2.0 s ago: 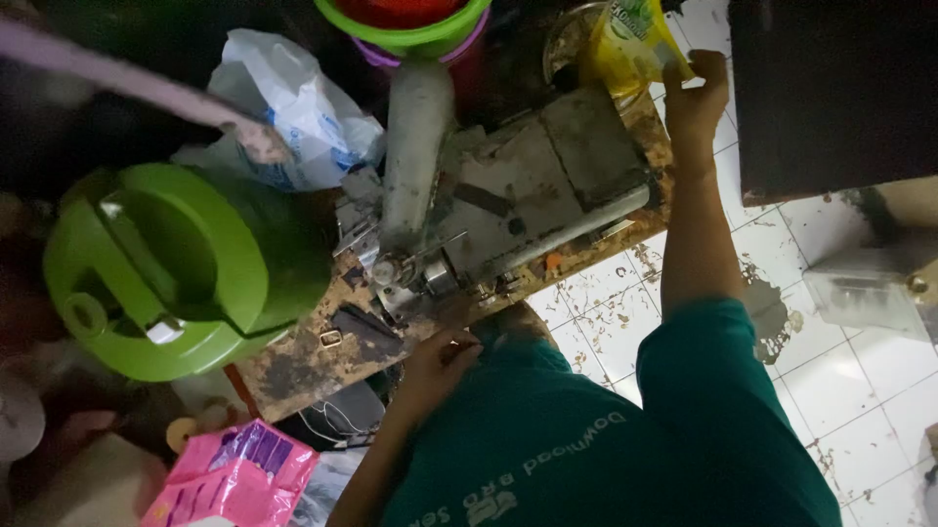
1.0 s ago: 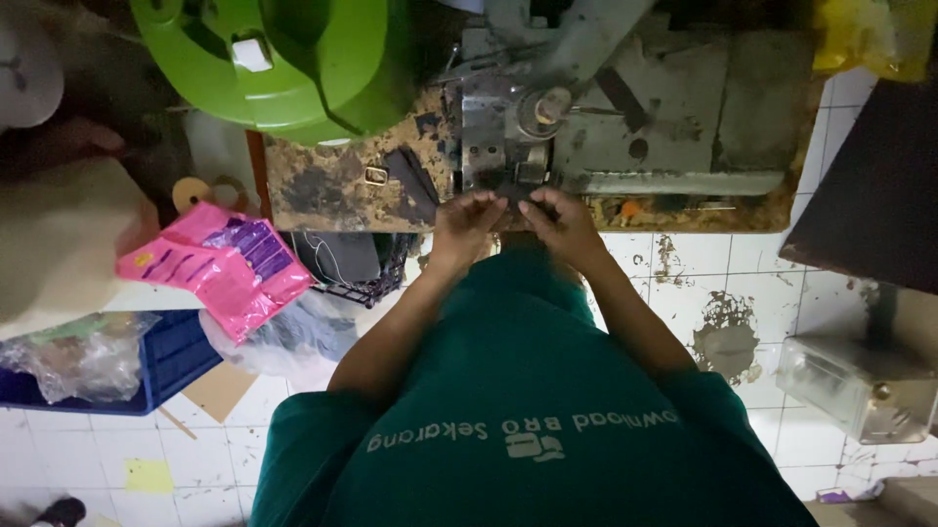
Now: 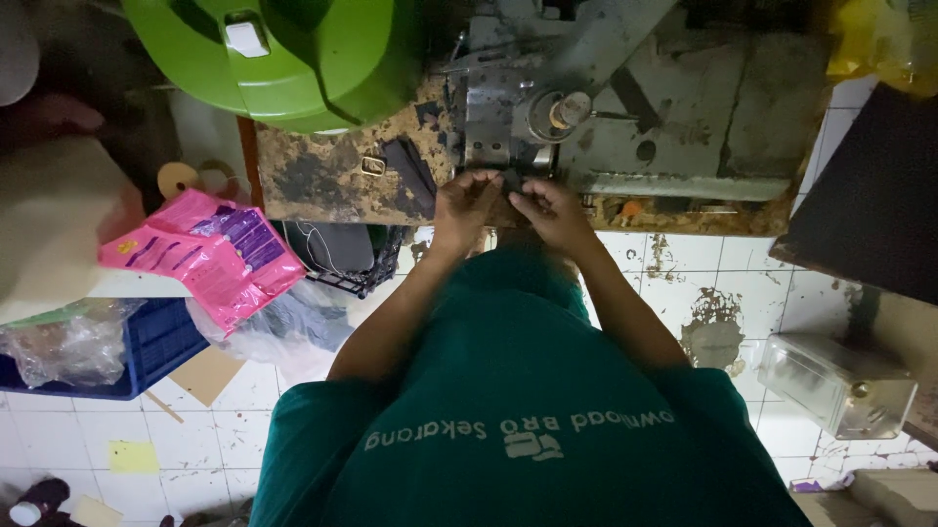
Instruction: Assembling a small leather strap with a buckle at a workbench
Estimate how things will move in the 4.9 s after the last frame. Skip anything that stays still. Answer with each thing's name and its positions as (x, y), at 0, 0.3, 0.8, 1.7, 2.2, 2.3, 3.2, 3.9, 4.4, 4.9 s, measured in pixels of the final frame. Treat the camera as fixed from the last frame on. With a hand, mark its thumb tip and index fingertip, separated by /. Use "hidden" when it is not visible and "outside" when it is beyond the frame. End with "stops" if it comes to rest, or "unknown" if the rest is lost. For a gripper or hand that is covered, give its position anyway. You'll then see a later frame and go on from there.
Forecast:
dark leather strip: (513, 183) (512, 187) (504, 188) (506, 187) (505, 187) (506, 187) (506, 187) (515, 195) (533, 204) (528, 208)
left hand: (507, 181)/(506, 176) (508, 180)/(508, 178) (501, 159)/(497, 156) (496, 157)/(493, 153) (498, 154)/(493, 154) (495, 155)/(495, 152) (501, 159)/(498, 156) (501, 179)/(498, 167) (517, 208)/(516, 208) (508, 209)/(510, 210)
right hand: (512, 198)/(521, 185) (513, 196)/(520, 189) (502, 181)/(500, 184) (503, 181)/(499, 193) (507, 180)/(501, 188) (505, 179)/(499, 189) (510, 179)/(503, 190) (526, 184)/(525, 186) (559, 211)/(546, 190) (555, 216)/(544, 207)

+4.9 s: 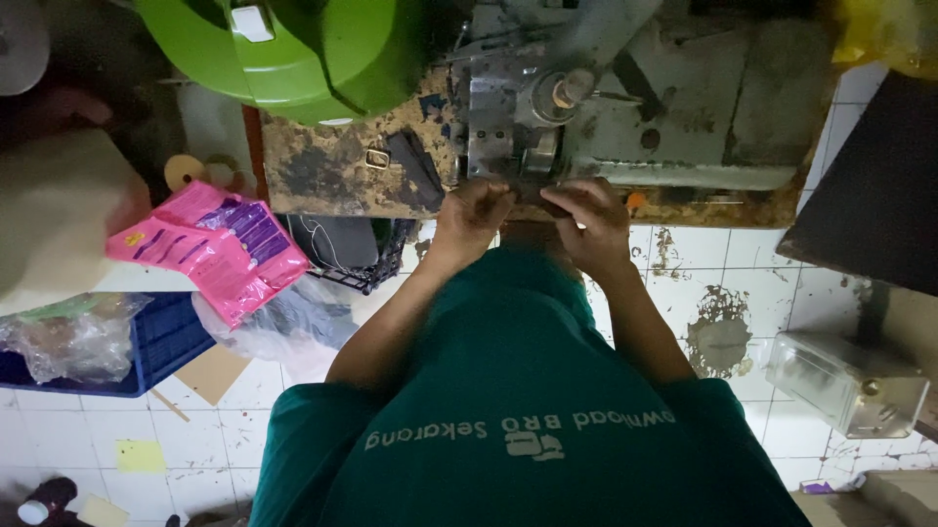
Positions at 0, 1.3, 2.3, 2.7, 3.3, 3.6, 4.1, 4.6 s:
dark leather strip: (529, 195) (515, 180) (512, 173) (510, 164) (509, 165) (513, 168) (534, 181) (547, 188)
left hand: (510, 197)/(511, 197) (494, 170)/(492, 167) (510, 168)/(507, 164) (495, 157)/(497, 155) (495, 158)/(497, 153) (491, 155)/(497, 157) (528, 173)/(530, 175) (530, 196)/(534, 179)
right hand: (556, 202)/(545, 193) (536, 194)/(542, 185) (522, 179)/(527, 172) (519, 170)/(521, 172) (520, 169)/(522, 168) (524, 168)/(527, 167) (560, 182)/(561, 175) (580, 194)/(564, 182)

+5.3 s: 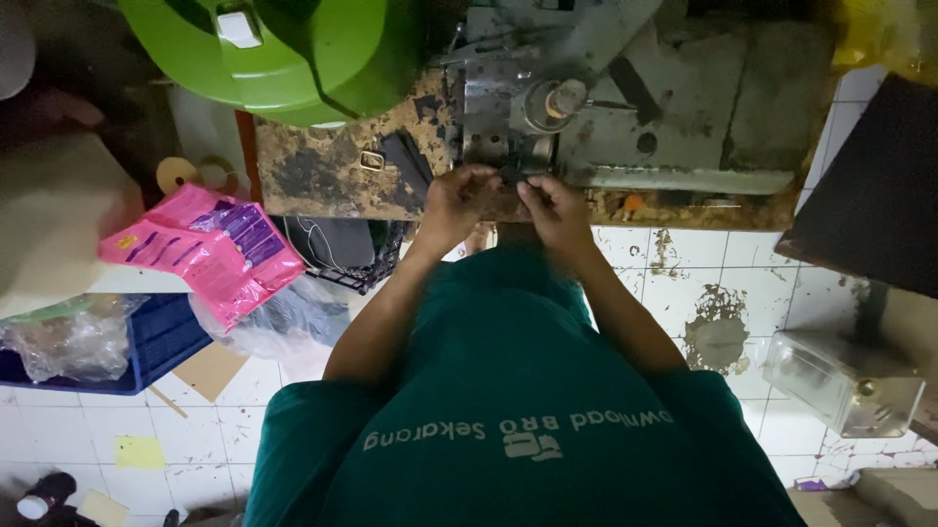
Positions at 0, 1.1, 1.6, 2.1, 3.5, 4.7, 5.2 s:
dark leather strip: (510, 179) (528, 185) (541, 187) (542, 189) (665, 88) stops
dark leather strip: hidden hidden hidden (413, 167) (416, 157) (491, 192) (502, 177)
left hand: (503, 182)/(500, 170) (509, 168)/(509, 174) (519, 186)/(530, 186) (534, 180)/(531, 175) (416, 156)/(392, 166) (486, 166)/(481, 159) (497, 147)/(494, 142)
right hand: (517, 192)/(522, 190) (550, 185)/(556, 173) (565, 198)/(553, 181) (559, 187)/(558, 187) (662, 111)/(686, 80) (495, 191)/(496, 195) (506, 173)/(503, 188)

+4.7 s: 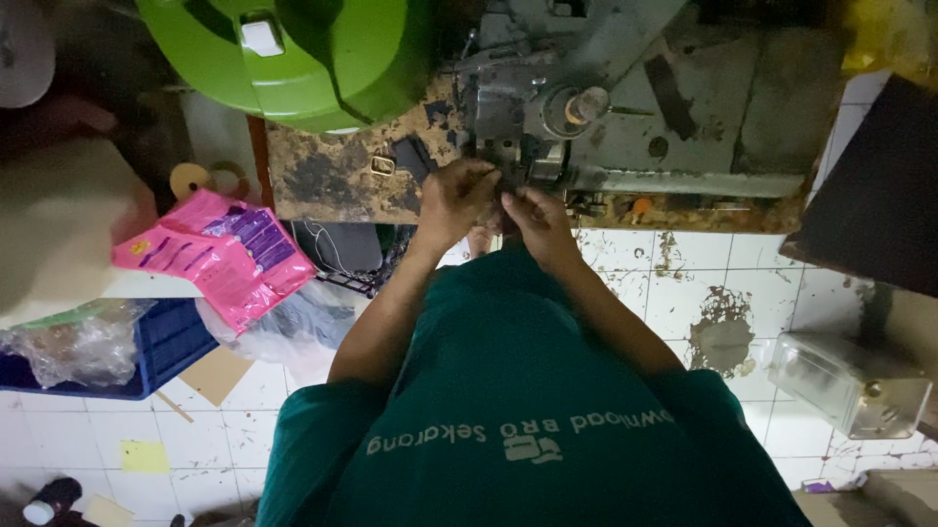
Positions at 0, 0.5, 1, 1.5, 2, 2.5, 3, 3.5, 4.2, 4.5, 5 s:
dark leather strip: (503, 199) (512, 184) (515, 181) (517, 184) (518, 181) (524, 187) (543, 197) (542, 205) (530, 178) (528, 175) (537, 179)
left hand: (498, 174)/(494, 167) (508, 155)/(505, 150) (511, 150)/(508, 146) (514, 157)/(509, 152) (510, 157)/(507, 153) (518, 154)/(511, 153) (513, 183)/(527, 201) (526, 204)/(532, 185) (505, 174)/(507, 172) (502, 170)/(502, 169) (514, 163)/(515, 160)
right hand: (506, 198)/(507, 202) (516, 181)/(513, 195) (520, 178)/(512, 187) (518, 178)/(509, 189) (515, 177)/(508, 187) (537, 173)/(527, 181) (566, 200)/(561, 182) (557, 200)/(552, 190) (536, 176)/(542, 168) (529, 175)/(535, 169) (534, 178)/(544, 175)

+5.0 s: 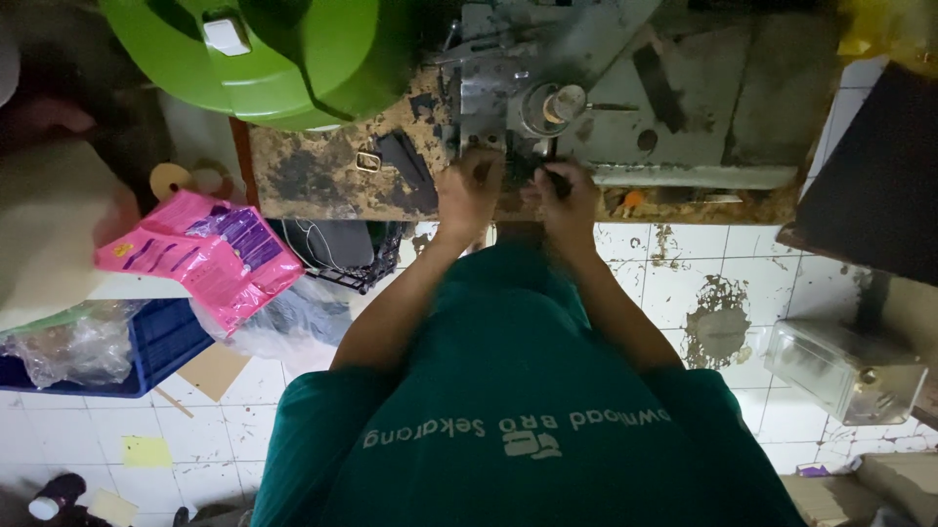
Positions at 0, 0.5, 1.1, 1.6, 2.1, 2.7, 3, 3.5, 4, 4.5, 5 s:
dark leather strip: (525, 174) (536, 191) (515, 190) (509, 171) (529, 183) (540, 196) (541, 191) (675, 124) (657, 90) hidden hidden
dark leather strip: hidden hidden hidden hidden hidden hidden (409, 172) (417, 173) (539, 212) (670, 99) (656, 102)
left hand: (501, 158)/(502, 155) (486, 186)/(517, 179) (501, 190)/(502, 168) (494, 153)/(493, 152) (507, 176)/(508, 181) (518, 201)/(524, 183) (525, 192)/(526, 182) (453, 192)/(425, 216) (518, 213)/(517, 204) (387, 162)/(381, 132) (397, 151)/(386, 136)
right hand: (522, 173)/(533, 170) (552, 202)/(552, 198) (517, 197)/(529, 187) (510, 178)/(517, 179) (544, 182)/(553, 180) (570, 198)/(558, 193) (570, 188)/(560, 183) (673, 121)/(674, 115) (553, 204)/(552, 190) (668, 110)/(687, 87) (617, 149)/(634, 119)

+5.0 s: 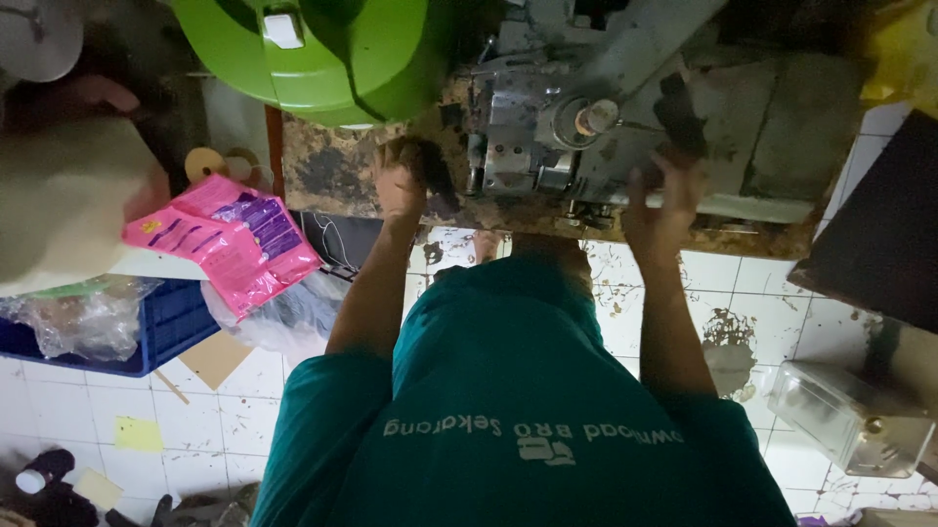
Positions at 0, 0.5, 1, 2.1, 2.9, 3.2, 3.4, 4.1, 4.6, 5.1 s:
dark leather strip: (435, 173) (494, 214) (516, 196) (534, 191) (543, 196) (534, 185) (534, 183) (533, 183) (550, 199) (545, 209)
left hand: (421, 156)/(413, 141) (484, 202)/(487, 190) (512, 170)/(512, 165) (523, 174)/(528, 171) (522, 189)/(524, 182) (512, 171)/(513, 169) (515, 167)/(511, 164) (513, 168)/(514, 163) (530, 190)/(534, 190) (513, 196)/(528, 195)
right hand: (637, 171)/(656, 143) (499, 230)/(500, 211) (519, 199)/(513, 201) (551, 197)/(545, 200) (547, 195)/(553, 193) (540, 186)/(541, 187) (539, 183)/(542, 187) (539, 183)/(542, 188) (570, 205)/(572, 193) (573, 231)/(558, 225)

